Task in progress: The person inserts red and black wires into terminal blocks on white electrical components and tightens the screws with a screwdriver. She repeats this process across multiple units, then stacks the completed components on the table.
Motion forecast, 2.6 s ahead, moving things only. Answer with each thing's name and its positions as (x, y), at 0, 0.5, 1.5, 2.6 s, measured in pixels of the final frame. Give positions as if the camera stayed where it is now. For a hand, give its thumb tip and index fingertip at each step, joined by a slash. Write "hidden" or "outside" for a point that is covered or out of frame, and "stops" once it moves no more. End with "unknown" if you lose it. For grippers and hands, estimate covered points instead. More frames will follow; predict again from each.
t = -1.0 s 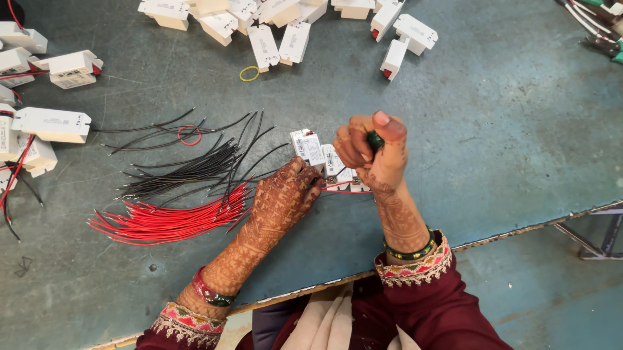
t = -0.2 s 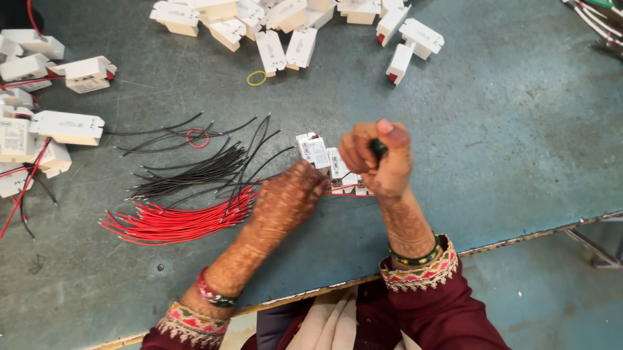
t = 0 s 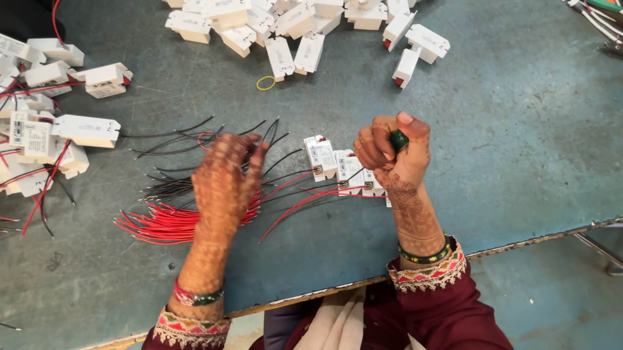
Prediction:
green-handled screwdriver: (398, 140) (405, 134) (490, 207) (480, 181)
single black wire: hidden (265, 145) (310, 161) (296, 174)
left hand: (267, 151)/(259, 142) (272, 147)/(264, 135) (300, 171)/(308, 162) (341, 181)/(340, 172)
right hand: (409, 115)/(397, 154) (414, 107)/(403, 151) (525, 185)/(474, 217) (509, 158)/(464, 193)

